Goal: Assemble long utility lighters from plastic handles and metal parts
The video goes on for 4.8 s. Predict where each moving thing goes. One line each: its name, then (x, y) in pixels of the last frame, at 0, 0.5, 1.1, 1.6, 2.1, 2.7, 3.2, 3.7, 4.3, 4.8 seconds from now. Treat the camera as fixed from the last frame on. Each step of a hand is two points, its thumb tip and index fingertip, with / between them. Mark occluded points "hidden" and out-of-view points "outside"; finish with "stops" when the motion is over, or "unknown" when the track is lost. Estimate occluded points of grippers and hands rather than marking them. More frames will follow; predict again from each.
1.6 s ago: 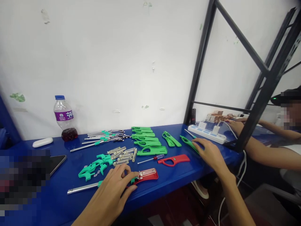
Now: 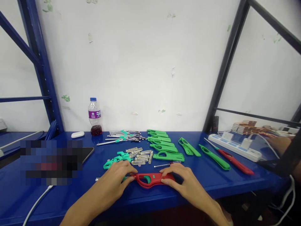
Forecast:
red lighter body with metal nozzle: (142, 181) (141, 182) (142, 182) (141, 181) (141, 180) (150, 175) (150, 177) (157, 180) (156, 181) (148, 182)
red handle cover: (154, 178) (154, 178) (154, 178) (155, 180) (158, 181) (168, 177) (169, 179) (171, 178) (168, 182) hidden
left hand: (134, 177)/(138, 175) (135, 176)/(138, 177) (134, 177)/(138, 178) (132, 177)/(137, 183) (130, 177)/(129, 180) (142, 172)/(147, 174) (144, 175)/(150, 172) (158, 186)/(160, 174) (155, 187)/(160, 172) (150, 188)/(152, 177)
right hand: (162, 180)/(161, 177) (163, 179)/(161, 177) (161, 182)/(159, 176) (162, 187)/(161, 178) (163, 191)/(161, 175) (167, 185)/(163, 173) (166, 184)/(163, 176) (170, 178)/(165, 172) (166, 184)/(163, 180) (169, 168)/(166, 172)

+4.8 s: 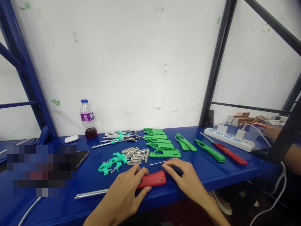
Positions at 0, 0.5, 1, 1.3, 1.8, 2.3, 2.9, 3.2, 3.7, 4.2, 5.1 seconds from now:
red lighter body with metal nozzle: (145, 181) (129, 184) (129, 184) (129, 184) (129, 184) (129, 184) (144, 182) (144, 180) stops
left hand: (146, 187)/(149, 176) (127, 165)/(129, 164) (115, 160)/(118, 162) (116, 161)/(118, 164) (116, 161)/(119, 164) (118, 161)/(123, 162) (142, 185)/(150, 176) (141, 182)/(149, 174) stops
right hand: (165, 166)/(162, 169) (154, 156)/(152, 155) (143, 140)/(142, 135) unknown

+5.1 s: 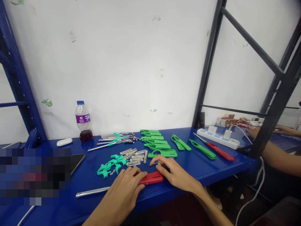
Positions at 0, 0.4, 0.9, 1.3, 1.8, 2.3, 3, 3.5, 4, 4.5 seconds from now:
small screwdriver: (155, 164) (155, 164) (155, 164) (155, 164) (155, 164) (166, 159) (173, 150) (168, 153) stops
left hand: (141, 182)/(149, 174) (140, 183)/(149, 175) (140, 182)/(149, 175) (140, 181)/(148, 175) (140, 179)/(148, 173) (141, 178)/(148, 171) (150, 181)/(157, 168) (149, 181)/(156, 171) stops
right hand: (156, 165)/(151, 166) (156, 166)/(151, 168) (154, 170)/(151, 170) (153, 171)/(153, 171) (166, 154)/(166, 156) (170, 160)/(171, 157) (173, 141)/(166, 138) (168, 145)/(160, 141) stops

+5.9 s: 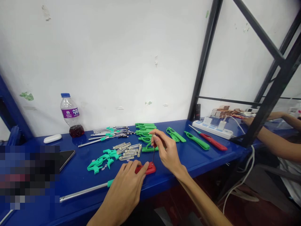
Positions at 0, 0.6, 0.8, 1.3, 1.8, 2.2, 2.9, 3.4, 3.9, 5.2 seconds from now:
small screwdriver: (155, 146) (148, 154) (154, 146) (156, 145) (155, 149) (157, 149) (156, 149) (157, 147) (160, 147) (154, 150)
right hand: (155, 136)/(148, 135) (149, 146)/(141, 147) (155, 143)/(149, 134) (154, 144)/(152, 135) (157, 144)/(151, 137) (157, 145)/(153, 140) (157, 144)/(153, 137) (156, 144)/(153, 137) (155, 145)/(154, 139) (156, 146)/(147, 141)

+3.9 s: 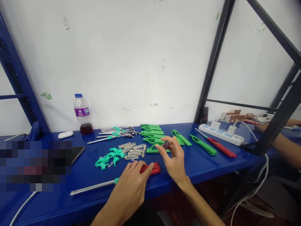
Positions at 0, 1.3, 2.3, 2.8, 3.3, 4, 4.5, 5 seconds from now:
red lighter body with metal nozzle: (143, 170) (142, 170) (142, 170) (142, 170) (142, 170) (143, 170) (139, 171) (136, 173)
small screwdriver: (165, 148) (158, 151) (163, 150) (162, 150) (162, 150) (167, 150) (163, 152) (158, 156)
right hand: (160, 146)/(159, 141) (161, 148)/(152, 142) (161, 149)/(159, 142) (161, 148)/(159, 142) (162, 148)/(158, 143) (169, 145)/(167, 140) (165, 147)/(166, 148) (160, 152)/(162, 154)

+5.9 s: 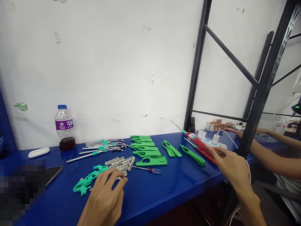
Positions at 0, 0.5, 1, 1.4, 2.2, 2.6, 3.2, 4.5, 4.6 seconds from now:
red lighter body with metal nozzle: (195, 140) (195, 152) (191, 151) stops
green handle shell, hollow half: (193, 157) (193, 157) (188, 157) (190, 153) (136, 186) (139, 185) (139, 185) (131, 204) (131, 207)
green handle cover: (193, 154) (193, 154) (188, 154) (190, 151) (136, 179) (174, 167) (177, 170) stops
metal nozzle tube with teal collar and wires: (95, 153) (95, 153) (95, 153) (95, 153) (95, 153) (95, 153) (98, 152) (105, 199) (106, 206)
left hand: (117, 184)/(129, 178) (119, 185)/(129, 182) (119, 185)/(128, 187) (118, 186)/(128, 188) (110, 178)/(120, 167) (110, 176)/(119, 173) (98, 154)/(96, 148) unknown
right hand: (207, 146)/(208, 151) (203, 154)/(206, 156) (190, 159)/(192, 156) (194, 156)/(195, 152) (149, 184)/(147, 173) (184, 168)/(180, 165) (184, 163)/(181, 160) (147, 191)/(139, 190) (147, 191)/(141, 187)

